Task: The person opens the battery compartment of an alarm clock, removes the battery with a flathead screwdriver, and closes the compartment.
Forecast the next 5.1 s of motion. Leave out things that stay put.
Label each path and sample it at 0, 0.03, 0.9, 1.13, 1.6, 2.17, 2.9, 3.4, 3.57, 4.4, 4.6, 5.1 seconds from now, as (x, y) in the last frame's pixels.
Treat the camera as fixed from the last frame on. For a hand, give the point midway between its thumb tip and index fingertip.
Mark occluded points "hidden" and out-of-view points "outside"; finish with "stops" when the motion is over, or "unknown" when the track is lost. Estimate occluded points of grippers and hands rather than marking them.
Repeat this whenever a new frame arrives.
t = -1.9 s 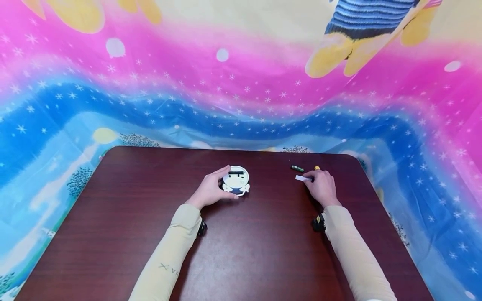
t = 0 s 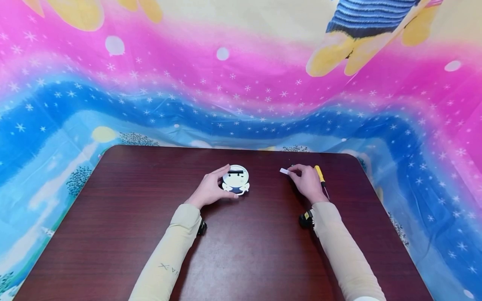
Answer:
small white battery cover: (285, 171) (284, 171) (271, 166) (268, 163) (259, 162) (247, 165) (237, 168) (234, 170) stops
right hand: (291, 171) (291, 171) (278, 166) (274, 164) (265, 161) (253, 164) (244, 167) (240, 169) stops

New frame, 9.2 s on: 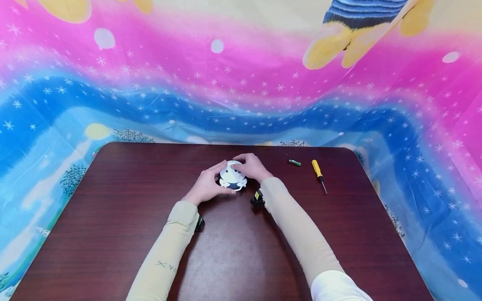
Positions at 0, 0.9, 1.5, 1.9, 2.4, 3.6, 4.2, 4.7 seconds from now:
right hand: (234, 163) (234, 165) (234, 165) (234, 164) (234, 163) (238, 165) (239, 172) (239, 175)

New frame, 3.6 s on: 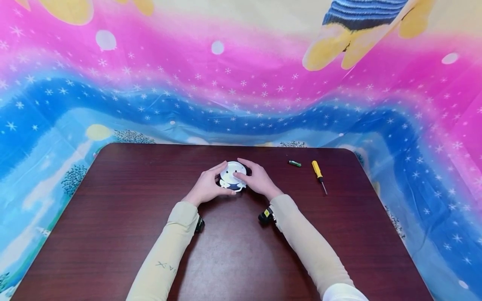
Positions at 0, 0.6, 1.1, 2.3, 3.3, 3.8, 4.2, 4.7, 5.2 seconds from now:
light blue alarm clock with white back: (233, 176) (234, 176) (234, 176) (234, 173) (237, 169) (240, 168) (241, 167) stops
small white battery cover: (233, 168) (233, 168) (233, 167) (233, 164) (236, 159) (239, 158) hidden hidden hidden
left hand: (233, 177) (234, 177) (233, 178) (233, 174) (235, 171) (233, 167) (234, 166) stops
right hand: (238, 166) (239, 173) (239, 175) (244, 174) (246, 171) (248, 169) (251, 168) stops

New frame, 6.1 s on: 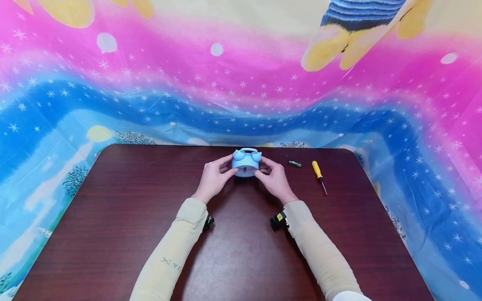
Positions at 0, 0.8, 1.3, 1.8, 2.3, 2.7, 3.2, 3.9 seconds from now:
light blue alarm clock with white back: (246, 163) (246, 161) (247, 161) (245, 166) (244, 169) (242, 172) stops
left hand: (238, 161) (238, 159) (239, 159) (239, 163) (240, 171) stops
right hand: (257, 163) (258, 158) (259, 159) (258, 162) (256, 166) (254, 168) (254, 168) (250, 170)

